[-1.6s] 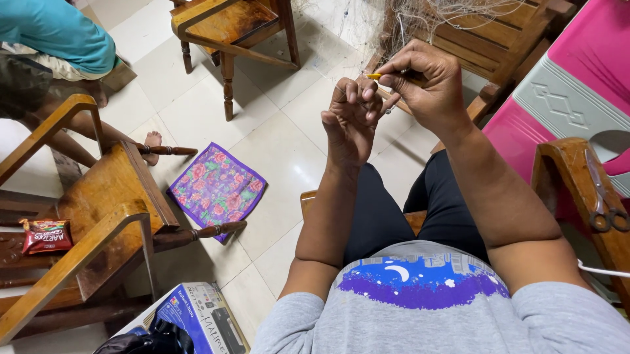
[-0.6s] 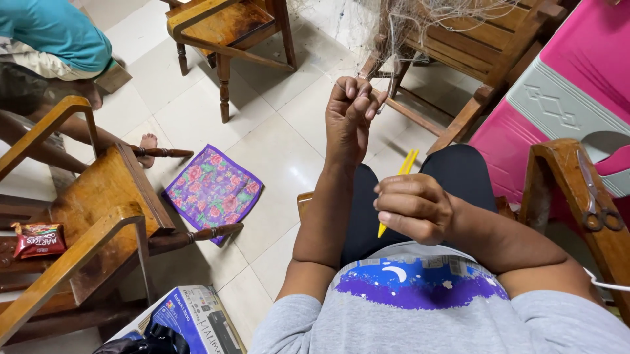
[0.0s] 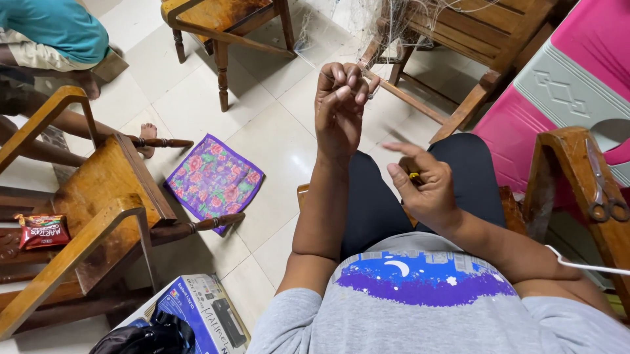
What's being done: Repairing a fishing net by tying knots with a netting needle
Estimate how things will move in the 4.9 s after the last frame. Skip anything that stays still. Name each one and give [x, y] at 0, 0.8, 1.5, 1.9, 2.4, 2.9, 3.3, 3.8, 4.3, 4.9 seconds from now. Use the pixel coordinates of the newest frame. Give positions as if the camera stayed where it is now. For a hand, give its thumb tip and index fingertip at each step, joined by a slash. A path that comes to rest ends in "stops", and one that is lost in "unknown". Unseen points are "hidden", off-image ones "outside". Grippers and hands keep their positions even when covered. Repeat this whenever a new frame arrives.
yellow netting needle: [414, 176] [439, 193] [491, 159] [492, 157] [499, 137] [511, 109] [521, 103] [490, 84] [389, 48] [387, 57]
left hand: [348, 92]/[341, 84] [335, 91]/[333, 60] [323, 91]/[321, 83] [341, 54]/[347, 41] [350, 49]/[357, 52] [343, 50]/[351, 57] [374, 66]/[351, 68] [362, 55]/[359, 66] [349, 51]/[353, 65] [354, 50]/[356, 67]
right hand: [390, 167]/[383, 147] [413, 176]/[404, 167] [466, 138]/[456, 138] [458, 137]/[447, 137] [490, 110]/[476, 110] [512, 71]/[506, 72] [529, 61]/[518, 62] [551, 83]/[452, 22] [398, 48]/[382, 33] [384, 54]/[385, 52]

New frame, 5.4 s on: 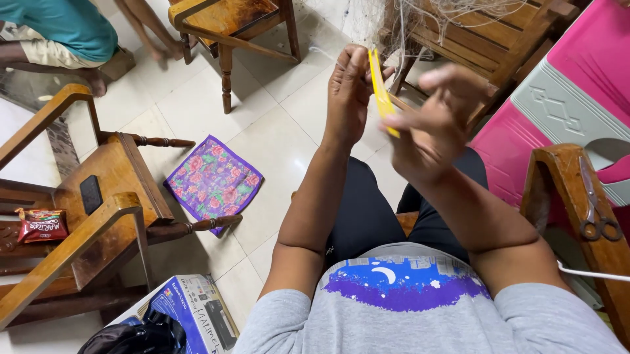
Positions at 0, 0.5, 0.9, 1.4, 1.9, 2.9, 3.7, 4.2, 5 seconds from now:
yellow netting needle: [382, 93] [440, 113] [506, 126] [510, 159] [415, 178] [392, 73] [376, 92] [510, 107] [503, 137]
clear nylon fishing net: [399, 24] [392, 27] [396, 28] [393, 28] [397, 28] [388, 19] [394, 23] [390, 23] [380, 25]
left hand: [362, 56]/[368, 63] [342, 55]/[350, 70] [347, 58]/[352, 70] [353, 60]/[355, 67] [340, 64]/[346, 71] [298, 99]/[352, 89] [314, 87]/[368, 82] [321, 85]/[337, 78] [320, 86]/[331, 77]
right hand: [390, 126]/[388, 123] [423, 109]/[423, 94] [459, 118]/[453, 120] [457, 142]/[444, 139] [372, 194]/[361, 190] [379, 65]/[381, 59] [353, 106]/[346, 90] [497, 114]/[495, 96] [473, 98]/[462, 95]

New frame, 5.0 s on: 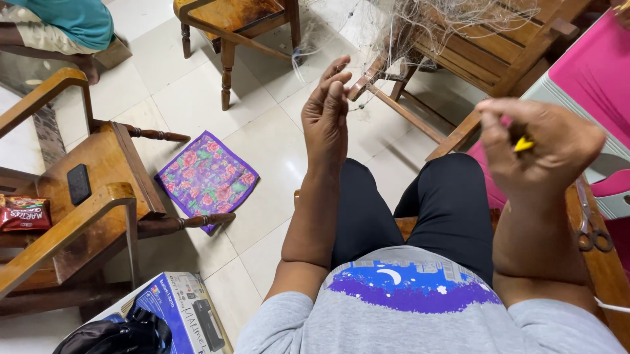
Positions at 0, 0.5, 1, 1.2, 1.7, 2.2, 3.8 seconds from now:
yellow netting needle: [523, 145] [481, 158] [441, 125] [411, 95] [390, 93] [386, 88] hidden
left hand: [339, 86]/[350, 77] [303, 102]/[321, 105] [330, 93]/[337, 94] [336, 94]/[345, 95] [350, 99]/[356, 100] [354, 103]/[360, 102] [359, 83]/[343, 77]
right hand: [495, 106]/[483, 103] [453, 144]/[450, 142] [466, 121]/[437, 96] [446, 98]/[416, 85] [406, 97]/[395, 85] [391, 94]/[392, 76] unknown

